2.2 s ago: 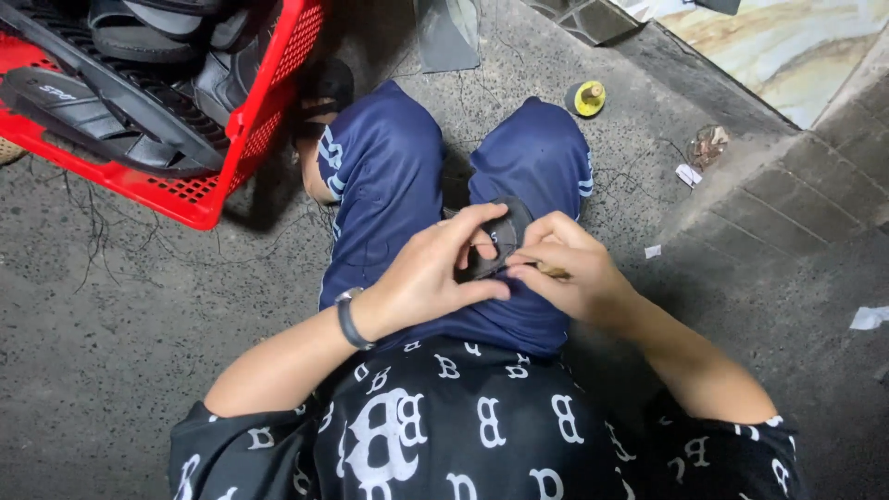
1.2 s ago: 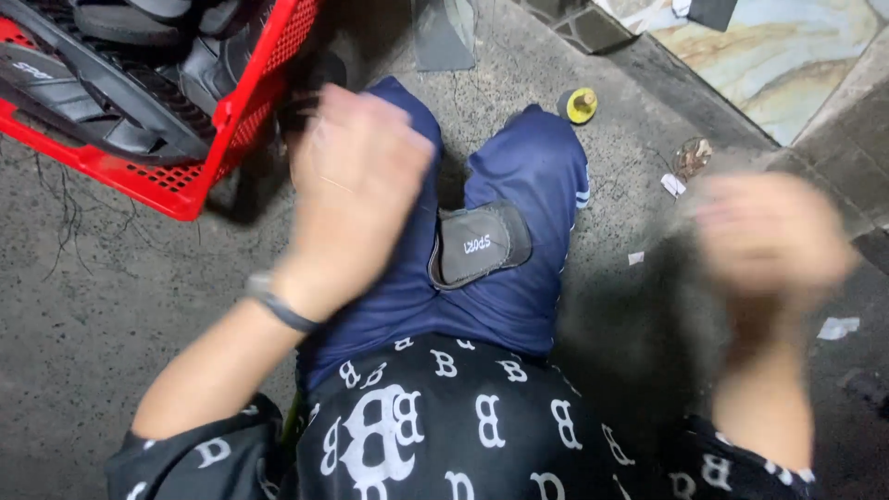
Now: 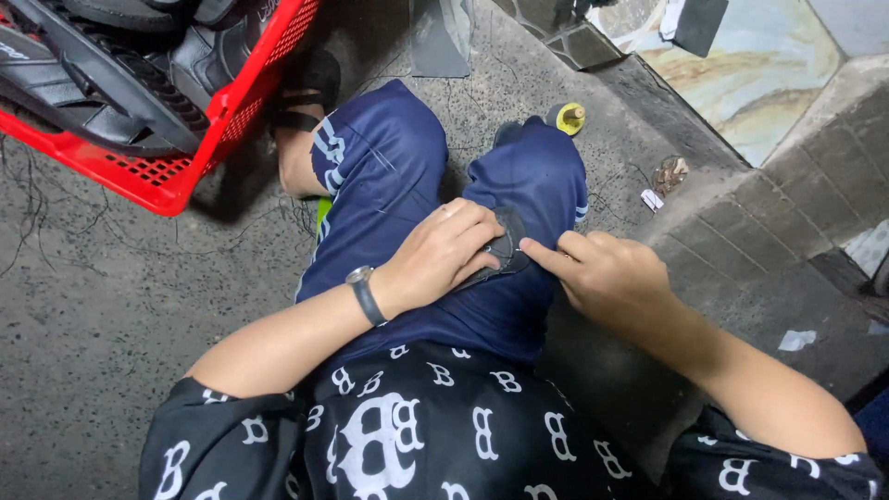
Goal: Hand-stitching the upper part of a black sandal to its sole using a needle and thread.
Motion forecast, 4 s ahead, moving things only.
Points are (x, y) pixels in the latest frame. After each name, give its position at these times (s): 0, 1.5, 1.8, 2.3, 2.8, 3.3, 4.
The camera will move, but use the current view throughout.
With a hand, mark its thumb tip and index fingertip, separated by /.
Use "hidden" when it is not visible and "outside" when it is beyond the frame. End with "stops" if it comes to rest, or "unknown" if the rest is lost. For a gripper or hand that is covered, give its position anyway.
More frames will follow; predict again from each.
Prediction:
black SPORT sandal: (497, 247) (499, 237) (500, 235) (497, 245) (497, 245) (492, 268) (500, 249)
wooden-handled stitching awl: (542, 254) (561, 260) (547, 267) (585, 262) (621, 258) (589, 255) (543, 251)
left hand: (506, 257)/(500, 234) (493, 259)/(468, 270) (494, 271)/(484, 290) (470, 266)/(455, 257) (392, 188)/(400, 162) (500, 242)/(509, 233) (510, 284)/(500, 211)
right hand: (566, 257)/(528, 244) (531, 266)/(524, 266) (513, 264)/(503, 255) (598, 256)/(595, 243) (595, 249)/(598, 240) (532, 254)/(518, 229) (559, 249)/(525, 236)

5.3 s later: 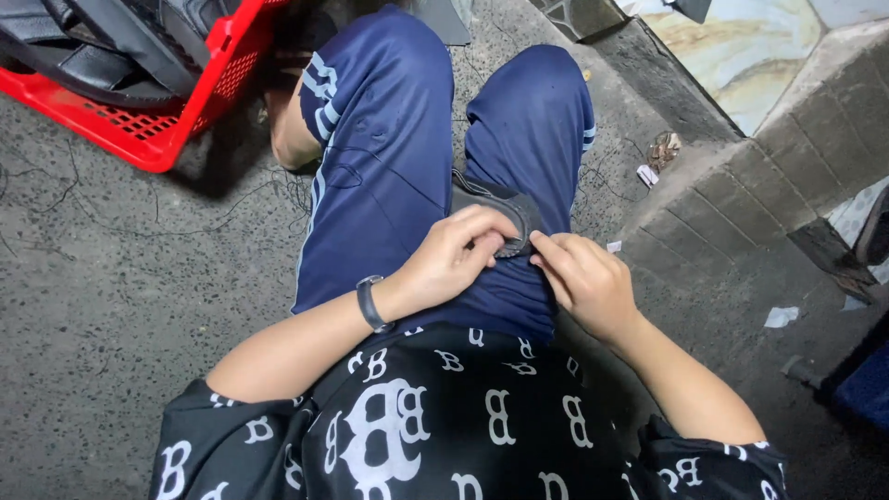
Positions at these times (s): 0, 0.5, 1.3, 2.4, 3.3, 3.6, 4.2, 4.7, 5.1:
black SPORT sandal: (497, 212) (492, 211) (486, 220) (486, 220) (492, 214) (471, 197) (495, 218) stops
wooden-handled stitching awl: hidden (575, 271) (770, 304) (555, 241) (518, 238) (524, 245) (540, 263) (589, 243) (563, 237)
thin black thread: (347, 174) hidden hidden hidden (365, 216) hidden hidden hidden (367, 203)
left hand: (497, 240)/(513, 232) (530, 271)/(541, 226) (408, 189)/(393, 180) (327, 114)/(322, 67) (488, 241)/(489, 226) (512, 252)/(525, 220) (493, 269)/(511, 213) (451, 195)/(451, 166) (516, 230)/(509, 213)
right hand: (537, 257)/(532, 234) (574, 275)/(541, 241) (682, 298)/(670, 310) (549, 253)/(524, 229) (520, 251)/(514, 229) (570, 272)/(536, 235) (520, 267)/(514, 255) (581, 235)/(575, 200) (528, 241)/(535, 194)

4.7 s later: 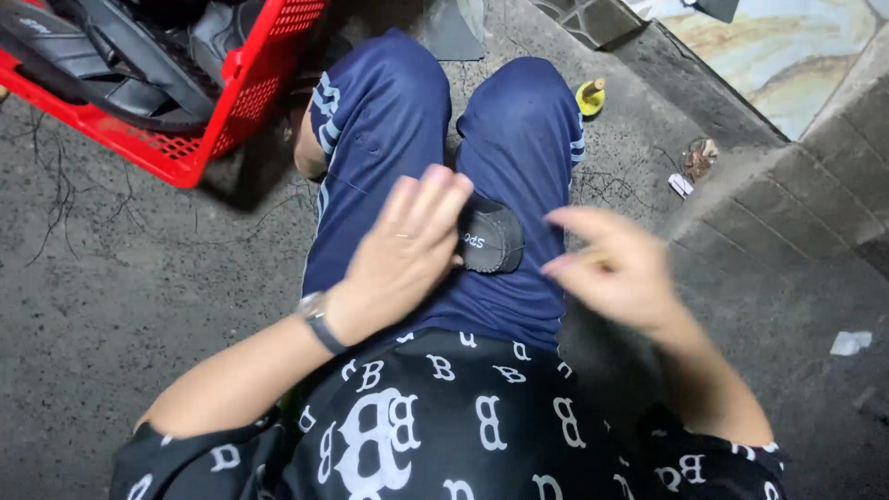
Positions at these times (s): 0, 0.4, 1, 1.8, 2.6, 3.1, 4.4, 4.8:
wooden-handled stitching awl: (594, 260) (565, 254) (526, 264) (532, 246) (516, 256) (550, 268) hidden (525, 261)
thin black thread: hidden (368, 225) (364, 217) (357, 203) (371, 203) hidden (383, 210) (379, 214)
left hand: (444, 216)/(442, 189) (516, 248)/(509, 230) (484, 265)/(492, 286) (427, 254)/(448, 213) (483, 258)/(491, 243) (504, 263)/(506, 219) (278, 127)/(276, 95) (469, 221)/(485, 245)
right hand: (587, 251)/(578, 216) (530, 258)/(534, 211) (531, 238)/(508, 220) (553, 256)/(520, 235) (523, 266)/(516, 244) (542, 280)/(528, 251) (830, 226)/(833, 193) (527, 243)/(499, 230)

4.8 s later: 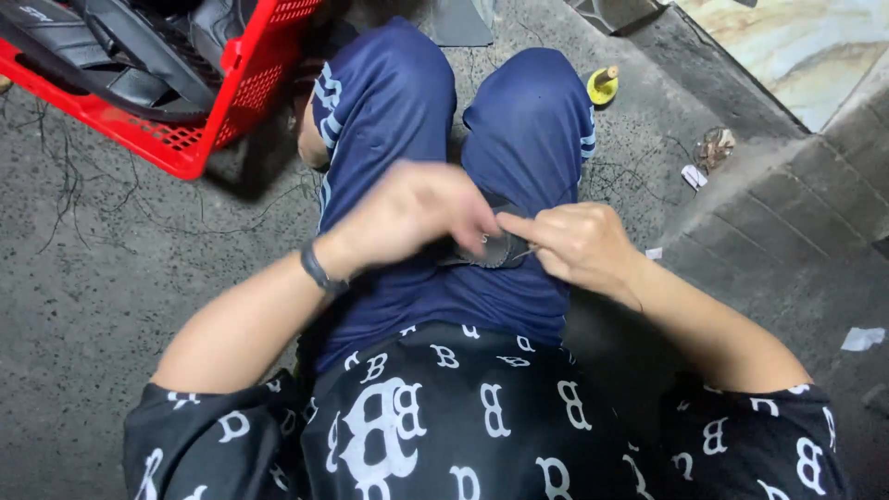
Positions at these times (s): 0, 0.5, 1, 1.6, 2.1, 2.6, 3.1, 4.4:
wooden-handled stitching awl: (531, 251) (562, 214) (547, 226) (529, 241) (568, 250) (738, 231) (534, 239) (610, 322)
thin black thread: (380, 202) (375, 208) (370, 213) (368, 220) hidden hidden hidden hidden
left hand: (472, 209)/(489, 234) (233, 83)/(210, 116) (501, 255)/(491, 223) (501, 260)/(494, 222) (500, 268)/(499, 210) (394, 191)/(380, 188) (484, 250)/(469, 278) (493, 304)/(506, 267)
right hand: (533, 233)/(505, 219) (561, 231)/(550, 215) (543, 245)/(513, 226) (537, 252)/(518, 232) (541, 261)/(534, 251) (752, 191)/(726, 193) (539, 230)/(524, 215) (557, 322)/(553, 324)

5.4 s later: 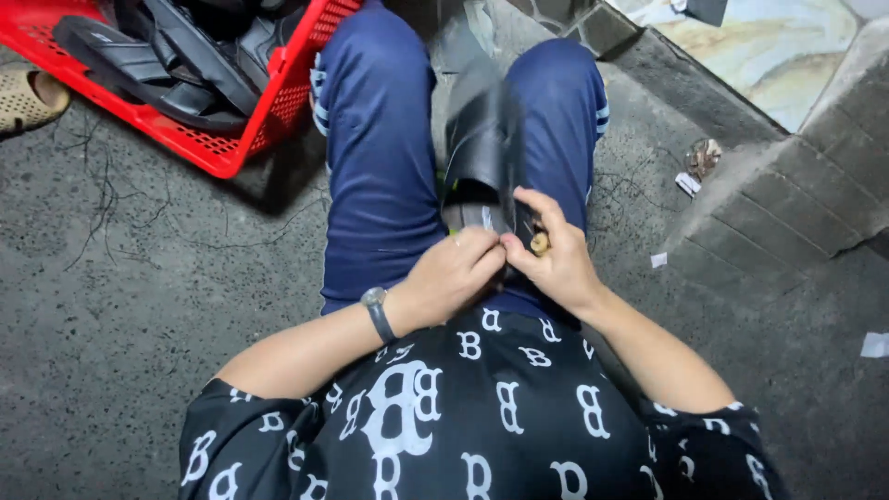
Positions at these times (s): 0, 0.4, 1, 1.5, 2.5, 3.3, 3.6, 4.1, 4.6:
black SPORT sandal: (482, 160) (497, 174) (498, 179) (494, 166) (499, 172) (500, 161) (475, 152) (484, 150) (488, 144)
wooden-handled stitching awl: (539, 242) (564, 232) (565, 248) (565, 261) (531, 249) (531, 246) (544, 257) (549, 265) (555, 262)
left hand: (512, 281)/(505, 251) (498, 273)/(501, 231) (382, 169)/(377, 175) (506, 261)/(508, 205) (221, 93)/(182, 48) (515, 255)/(509, 226) (514, 241)/(520, 215) (478, 282)/(500, 211) (528, 229)/(522, 223)
right hand: (506, 240)/(518, 192) (523, 236)/(531, 185) (573, 287)/(558, 264) (559, 268)/(528, 240) (540, 261)/(543, 249) (538, 262)/(536, 239) (601, 300)/(568, 251) (523, 263)/(515, 261) (561, 237)/(551, 239)

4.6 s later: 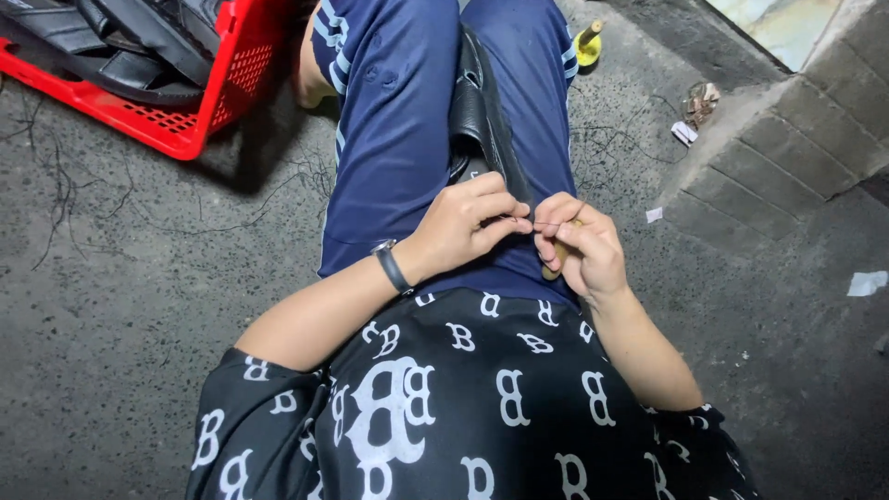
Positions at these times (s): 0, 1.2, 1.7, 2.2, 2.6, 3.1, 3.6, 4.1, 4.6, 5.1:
black SPORT sandal: (481, 132) (476, 151) (476, 151) (476, 151) (468, 133) (479, 121) (473, 124) (475, 123) (475, 126) (476, 116)
wooden-handled stitching awl: (556, 256) hidden (537, 231) (544, 228) (541, 233) (552, 239) (562, 246) (540, 239) (545, 242) (551, 246)
thin black thread: hidden (383, 194) (376, 197) (369, 199) (365, 201) (364, 193) (361, 206) hidden hidden hidden
left hand: (527, 225)/(520, 218) (184, 115)/(190, 75) (469, 189)/(473, 199) (304, 120)/(265, 97) (495, 233)/(491, 191) (500, 264)/(490, 265) (503, 233)/(509, 209) (499, 233)/(496, 196) (493, 252)/(503, 253) (502, 244)/(505, 195)

